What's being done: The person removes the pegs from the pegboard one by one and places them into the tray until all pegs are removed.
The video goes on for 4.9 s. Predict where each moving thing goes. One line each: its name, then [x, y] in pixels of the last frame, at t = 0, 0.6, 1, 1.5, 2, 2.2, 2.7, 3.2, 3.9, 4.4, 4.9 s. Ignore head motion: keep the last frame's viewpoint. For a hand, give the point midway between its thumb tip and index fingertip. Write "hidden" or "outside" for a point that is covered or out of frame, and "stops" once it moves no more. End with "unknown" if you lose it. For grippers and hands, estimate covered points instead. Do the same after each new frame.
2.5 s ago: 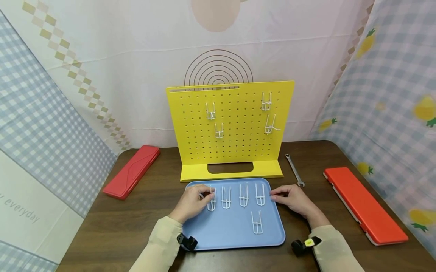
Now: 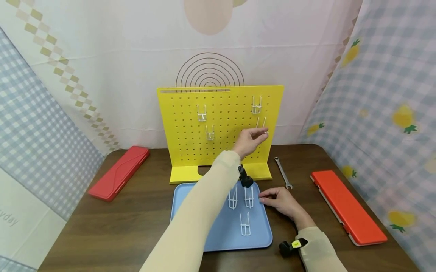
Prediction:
white wire peg hook: [260, 125] [271, 138] [231, 172] [184, 186] [185, 195] [185, 196] [186, 199] stops
left hand: [270, 132] [271, 129] [237, 158] [186, 171] [189, 179] [189, 182] [189, 186] [191, 188] stops

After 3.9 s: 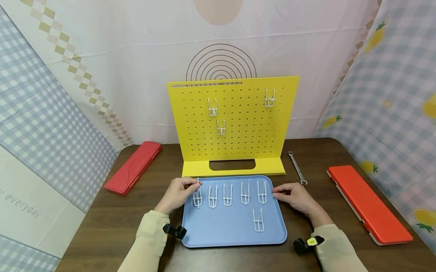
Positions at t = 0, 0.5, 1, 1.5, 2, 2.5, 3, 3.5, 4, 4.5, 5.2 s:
left hand: [202, 185] [202, 185] [202, 185] [202, 187] [199, 186] [184, 195] [187, 187] [205, 128] [220, 114] stops

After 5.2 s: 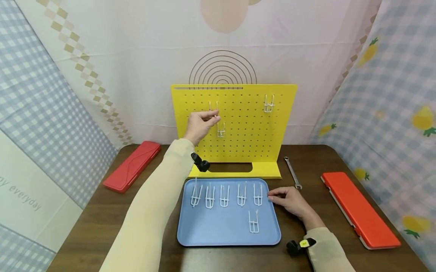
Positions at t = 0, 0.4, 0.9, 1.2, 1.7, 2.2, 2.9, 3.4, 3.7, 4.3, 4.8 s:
white wire peg hook: [213, 110] [220, 127] [240, 210] [238, 219] [237, 222] stops
left hand: [221, 115] [223, 128] [245, 204] [244, 214] [243, 218] [242, 220] [241, 220] [225, 179] [218, 141] [225, 134] [225, 134]

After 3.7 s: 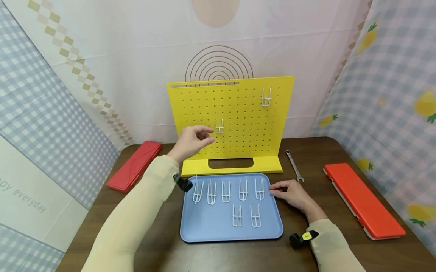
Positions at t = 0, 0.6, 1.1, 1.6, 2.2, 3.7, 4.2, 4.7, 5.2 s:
white wire peg hook: [219, 127] [220, 126] [220, 126] [220, 126] [216, 125] [219, 216] stops
left hand: [216, 137] [223, 131] [223, 131] [224, 131] [221, 129] [223, 209] stops

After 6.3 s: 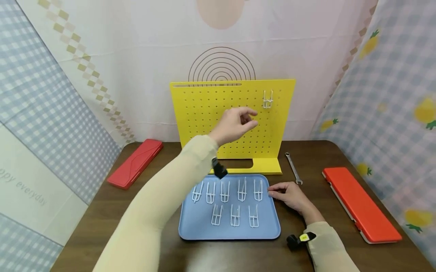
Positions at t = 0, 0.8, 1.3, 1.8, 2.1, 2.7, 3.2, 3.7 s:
white wire peg hook: [268, 100] [268, 100] [269, 98] [269, 97] [271, 120] [226, 189] [197, 209] [200, 215]
left hand: [260, 119] [276, 103] [276, 104] [275, 103] [272, 116] [227, 178] [201, 199] [204, 206]

